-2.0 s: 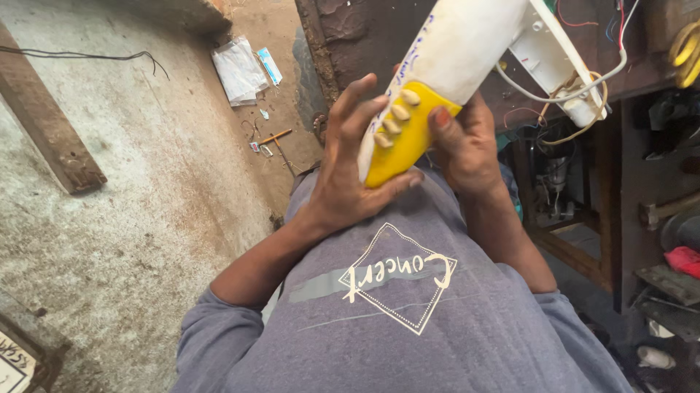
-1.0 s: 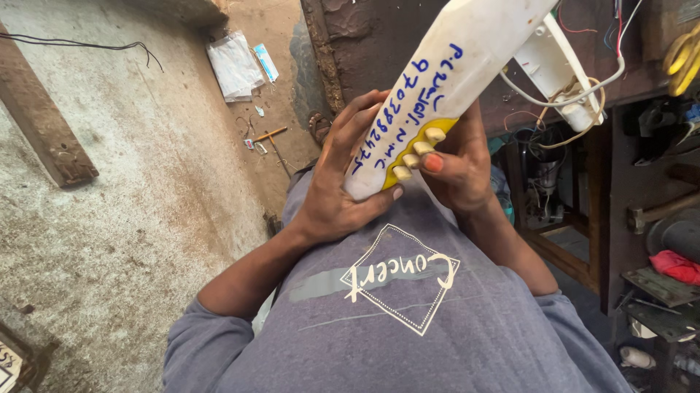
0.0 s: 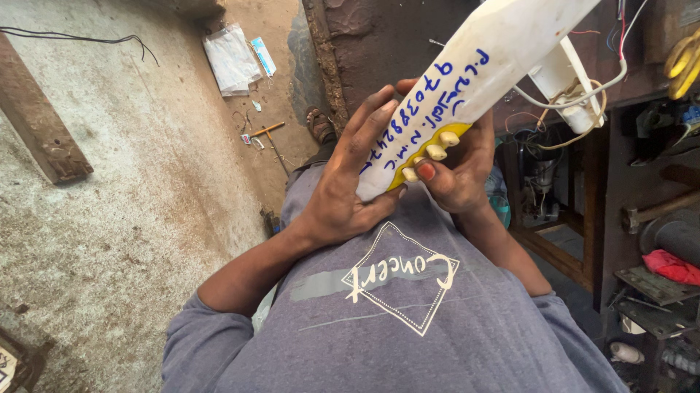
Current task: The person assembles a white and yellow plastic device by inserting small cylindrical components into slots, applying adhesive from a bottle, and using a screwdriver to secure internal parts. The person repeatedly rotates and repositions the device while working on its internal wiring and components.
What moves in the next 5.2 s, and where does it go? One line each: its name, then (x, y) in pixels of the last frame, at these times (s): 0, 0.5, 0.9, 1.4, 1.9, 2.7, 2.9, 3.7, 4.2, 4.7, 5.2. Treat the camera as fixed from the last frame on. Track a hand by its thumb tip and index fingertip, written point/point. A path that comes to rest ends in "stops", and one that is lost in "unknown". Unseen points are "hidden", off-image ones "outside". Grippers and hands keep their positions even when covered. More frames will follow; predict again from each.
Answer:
white and yellow plastic housing with buttons: (465, 87) (451, 77) (443, 73) (437, 65) (430, 72) (469, 94) (488, 101) (581, 50) outside outside outside
left hand: (400, 188)/(387, 105) (397, 185)/(377, 106) (397, 183)/(371, 103) (399, 177)/(371, 86) (412, 168)/(381, 79) (424, 184)/(444, 120) (443, 194)/(461, 109) (518, 170)/(526, 73) (577, 127)/(610, 34) (617, 137)/(636, 39) (611, 143)/(600, 80)
right hand: (419, 163)/(442, 79) (406, 170)/(443, 76) (407, 167)/(440, 74) (399, 162)/(440, 76) (401, 175)/(444, 85) (469, 157)/(484, 140) (485, 156)/(501, 138) outside outside outside outside

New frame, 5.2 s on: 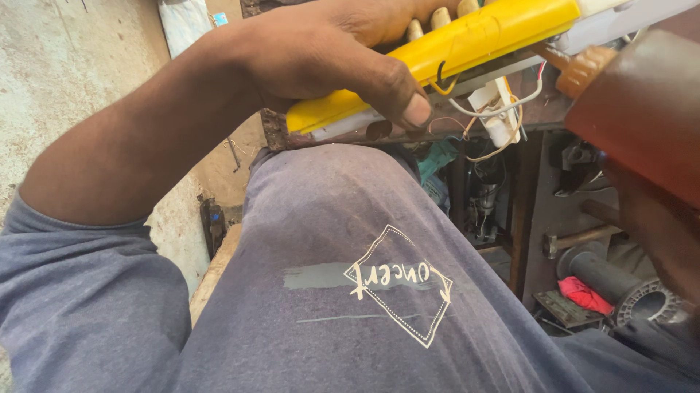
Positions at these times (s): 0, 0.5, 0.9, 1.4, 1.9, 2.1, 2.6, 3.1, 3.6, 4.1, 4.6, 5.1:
white and yellow plastic housing with buttons: (530, 27) (524, 31) (529, 33) (526, 36) (531, 37) (519, 31) (509, 43) (509, 45) (511, 47) (514, 44) (518, 40) (515, 38)
amber squeeze bottle with nozzle: (645, 109) (636, 103) (642, 101) (635, 104) (632, 116) (646, 101) (644, 96) (639, 95) (637, 97) stops
left hand: (419, 121)/(445, 68) (418, 114)/(437, 77) (420, 114)/(435, 77) (424, 112)/(441, 74) (436, 117)/(453, 76) (433, 112)/(429, 108) (467, 97)/(460, 93) (473, 95)/(468, 88) (474, 96)/(471, 86) (467, 97)/(459, 102) (465, 96)/(463, 95) (463, 93)/(459, 87)
right hand: (591, 203)/(595, 165) (583, 182)/(587, 140) (588, 175)/(593, 132) (589, 168)/(592, 124) (592, 161)/(593, 117) (600, 160)/(596, 116) (588, 157)/(587, 120) (577, 156)/(575, 123) (575, 156)/(573, 126) (574, 153)/(573, 126) (581, 151)/(577, 125) (581, 156)/(577, 134)

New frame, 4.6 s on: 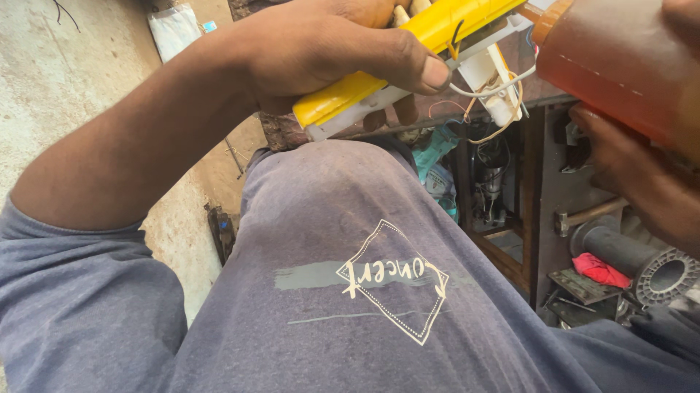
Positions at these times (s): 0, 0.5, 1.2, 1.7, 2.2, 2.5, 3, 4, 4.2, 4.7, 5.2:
white and yellow plastic housing with buttons: (481, 17) (479, 16) (535, 29) (533, 24) (528, 23) (521, 24) (516, 24) (521, 25) (524, 28) (522, 37) (521, 41)
amber squeeze bottle with nozzle: (629, 66) (630, 65) (623, 118) (615, 111) (620, 114) (623, 114) (622, 114) (626, 118) (627, 119) (626, 123) (631, 125)
left hand: (429, 82)/(437, 80) (428, 80)/(432, 72) (396, 131)/(451, 58) (387, 118)/(455, 58) (384, 122)/(464, 59) (378, 119)/(464, 56) (376, 120)/(460, 58) (383, 122)/(463, 56) (380, 125)/(464, 59) (383, 127)/(466, 68) (380, 132)/(460, 76)
right hand: (574, 125)/(569, 98) (576, 129)/(571, 107) (560, 162)/(544, 94) (557, 157)/(551, 118) (559, 151)/(548, 109) (616, 96)/(555, 85) (620, 107)/(564, 91) (601, 138)/(552, 112) (628, 120)/(566, 108) (614, 120)/(567, 104) (584, 135)/(556, 112)

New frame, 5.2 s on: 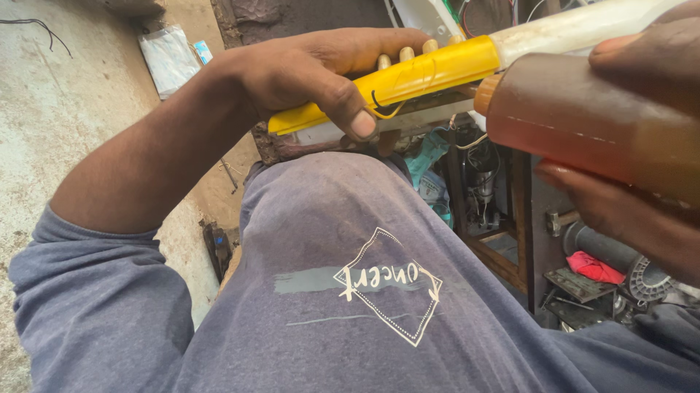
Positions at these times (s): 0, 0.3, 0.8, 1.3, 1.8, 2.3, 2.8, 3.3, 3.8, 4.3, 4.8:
white and yellow plastic housing with buttons: (492, 52) (492, 57) (487, 42) (483, 16) (488, 11) (485, 17) (479, 18) (474, 23) (478, 23) outside (356, 28)
amber squeeze bottle with nozzle: (607, 124) (605, 129) (601, 96) (643, 30) (644, 38) (634, 48) (622, 59) (596, 76) (595, 78) (637, 76) (524, 26)
left hand: (367, 141)/(440, 86) (362, 139)/(440, 83) (366, 131)/(451, 70) (366, 78)/(417, 71) (369, 66)/(330, 49) (369, 81)/(348, 75) (375, 101)/(460, 46) (376, 103)/(450, 49) (376, 99)/(450, 49) (357, 70)/(425, 9) (341, 106)/(305, 10)
right hand: (563, 136)/(537, 116) (562, 153)/(538, 110) (544, 149)/(526, 110) (564, 106)/(540, 72) (577, 97)/(549, 86) (562, 104)/(537, 96) (551, 117)/(535, 98) (530, 113)/(519, 85) (526, 117)/(517, 86) (575, 117)/(571, 56) (504, 42)/(569, 12)

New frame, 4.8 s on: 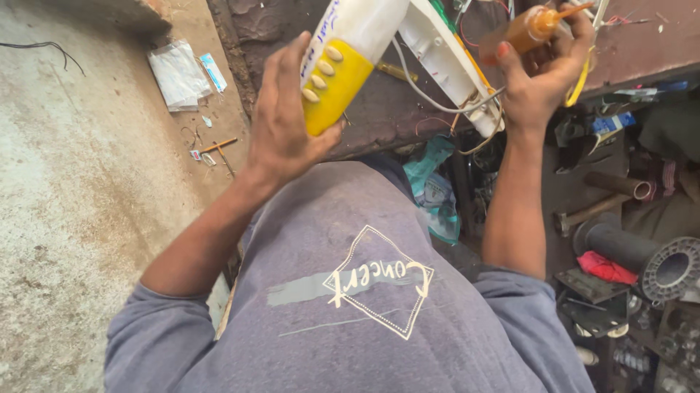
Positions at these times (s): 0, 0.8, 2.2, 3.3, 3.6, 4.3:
white and yellow plastic housing with buttons: (352, 46) (387, 74) (376, 80) (373, 80) (373, 81) (265, 72)
amber squeeze bottle with nozzle: (520, 35) (484, 28) stops
small yellow-handled screwdriver: (392, 71) (392, 71) (392, 71) (392, 71) (392, 71) (376, 62)
left hand: (341, 120)/(302, 33) (357, 172)/(316, 79) (355, 169)/(315, 81) (348, 164)/(311, 80) (345, 160)/(312, 80) (292, 156)/(300, 83)
right hand: (501, 50)/(565, 19) (377, 141)/(380, 78) (342, 159)/(369, 95) (361, 129)/(378, 88) (369, 120)/(375, 90) (396, 80)/(394, 65)

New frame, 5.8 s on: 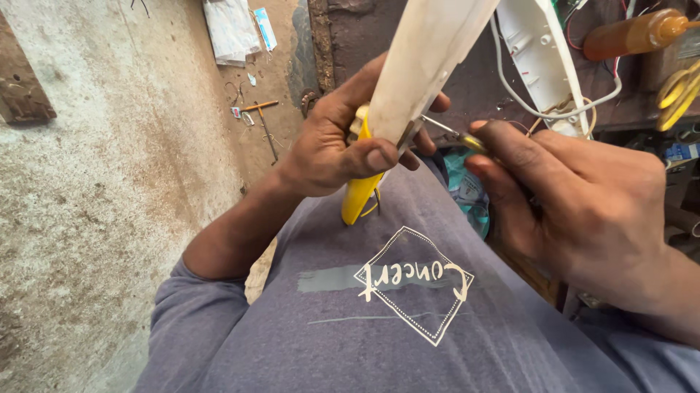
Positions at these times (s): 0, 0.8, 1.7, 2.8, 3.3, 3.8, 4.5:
white and yellow plastic housing with buttons: (410, 76) (532, 112) (529, 132) (518, 113) (511, 98) (502, 87) (494, 84)
left hand: (383, 156)/(405, 57) (497, 210)/(462, 73) (484, 219)/(454, 100) (464, 213)/(442, 92) (428, 210)/(400, 87) (413, 202)/(398, 130) (412, 191)/(381, 112)
right hand: (472, 165)/(479, 125) (543, 143)/(535, 82) (514, 155)/(493, 111) (501, 137)/(488, 95) (586, 129)/(546, 52) (549, 110)/(509, 64) (546, 94)/(508, 57)

